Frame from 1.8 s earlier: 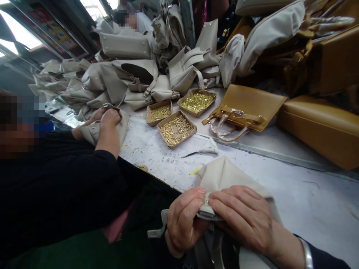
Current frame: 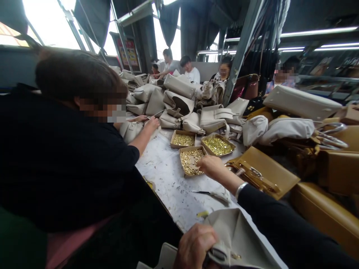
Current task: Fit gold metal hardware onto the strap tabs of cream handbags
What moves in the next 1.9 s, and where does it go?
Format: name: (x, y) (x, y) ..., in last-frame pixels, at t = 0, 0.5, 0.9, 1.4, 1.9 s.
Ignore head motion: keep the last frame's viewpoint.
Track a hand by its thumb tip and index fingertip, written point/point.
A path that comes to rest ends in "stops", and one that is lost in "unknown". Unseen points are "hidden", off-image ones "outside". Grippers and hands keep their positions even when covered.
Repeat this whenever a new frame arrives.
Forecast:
cream handbag with lining: (233, 243) (232, 244) (231, 245) (239, 263) outside
small gold rivet: hidden hidden (196, 164) (198, 168) (278, 266)
left hand: (215, 261)/(216, 247) (216, 260)/(216, 246) (216, 260)/(217, 247) (214, 255)/(216, 244) outside
right hand: (201, 170)/(200, 170) (196, 171)/(198, 171) (199, 166)/(196, 165) (196, 167)/(200, 168) outside

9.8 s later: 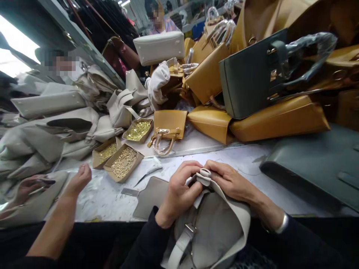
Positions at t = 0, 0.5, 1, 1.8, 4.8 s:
cream handbag with lining: (208, 224) (210, 227) (212, 225) (209, 216) hidden
right hand: (204, 174)/(207, 181) (207, 170)/(213, 178) (206, 173)/(213, 179) (206, 167)/(221, 179) unknown

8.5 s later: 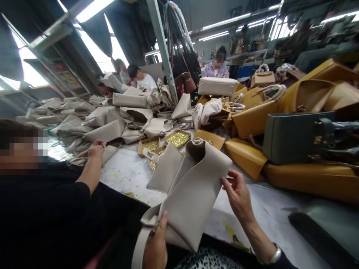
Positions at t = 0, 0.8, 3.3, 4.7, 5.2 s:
cream handbag with flap: (191, 194) (211, 195) (211, 195) (211, 195) hidden
left hand: (171, 216)/(165, 208) (181, 202)/(180, 181) (218, 117)/(211, 104) unknown
right hand: (224, 178)/(228, 171) (228, 227)/(220, 204) (257, 175)/(254, 168) (273, 177)/(267, 173) (354, 181)/(295, 136)

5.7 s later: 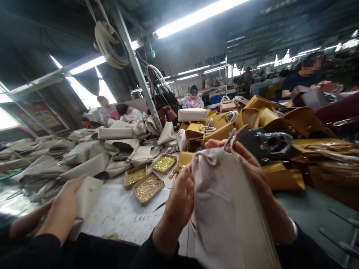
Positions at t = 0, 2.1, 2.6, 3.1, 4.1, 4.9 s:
cream handbag with flap: hidden (210, 231) (210, 233) (210, 234) (206, 228) (208, 211)
cream zippered lining pouch: (230, 213) (196, 208) (200, 205) (198, 210) (196, 207) (192, 198)
right hand: (227, 148)/(218, 144) (192, 187)/(195, 192) (205, 180)/(201, 182) (189, 189)/(191, 190) (197, 178)/(196, 180) (193, 179)/(196, 177)

